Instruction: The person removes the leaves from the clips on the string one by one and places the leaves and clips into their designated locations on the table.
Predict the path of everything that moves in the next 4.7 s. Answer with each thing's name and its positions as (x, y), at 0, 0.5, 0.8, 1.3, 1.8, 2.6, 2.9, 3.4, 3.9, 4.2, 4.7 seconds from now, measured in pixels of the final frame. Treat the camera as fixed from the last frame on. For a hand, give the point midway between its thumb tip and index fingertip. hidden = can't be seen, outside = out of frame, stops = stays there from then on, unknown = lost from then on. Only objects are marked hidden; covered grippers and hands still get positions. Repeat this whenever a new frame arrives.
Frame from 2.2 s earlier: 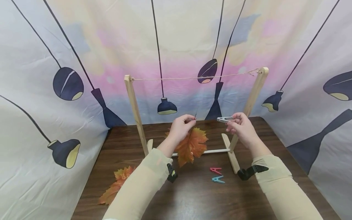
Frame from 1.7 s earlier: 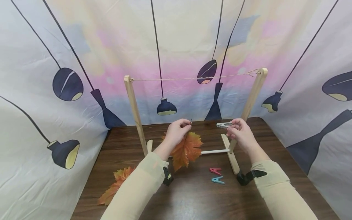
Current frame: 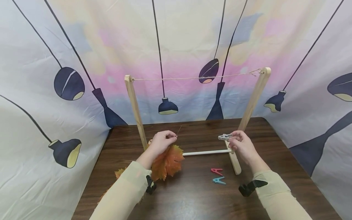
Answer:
orange maple leaf: (167, 162) (162, 164) (158, 165) (155, 167) (149, 171) (141, 176) (137, 178) (137, 180) (132, 184) (131, 186) (131, 189)
pale gray clothespin: (225, 137) (225, 140) (225, 141) (223, 143) (222, 144) (221, 149) (220, 150) (220, 152) (219, 153) (219, 154) (219, 156)
left hand: (172, 138) (166, 140) (165, 140) (162, 143) (157, 147) (148, 152) (146, 153) (144, 156) (140, 160) (139, 163) (139, 169)
right hand: (226, 138) (225, 140) (226, 141) (224, 144) (222, 145) (222, 150) (222, 151) (221, 152) (219, 154) (219, 155) (219, 158)

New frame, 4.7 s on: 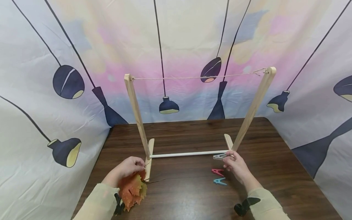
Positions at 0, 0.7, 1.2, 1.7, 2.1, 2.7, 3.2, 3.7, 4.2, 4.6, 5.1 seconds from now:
pale gray clothespin: (220, 157) (220, 159) (220, 162) stops
left hand: (139, 169) (139, 173) (139, 177) (142, 177) (142, 178) (142, 179) (142, 179) (143, 178) stops
right hand: (221, 158) (221, 161) (221, 163) stops

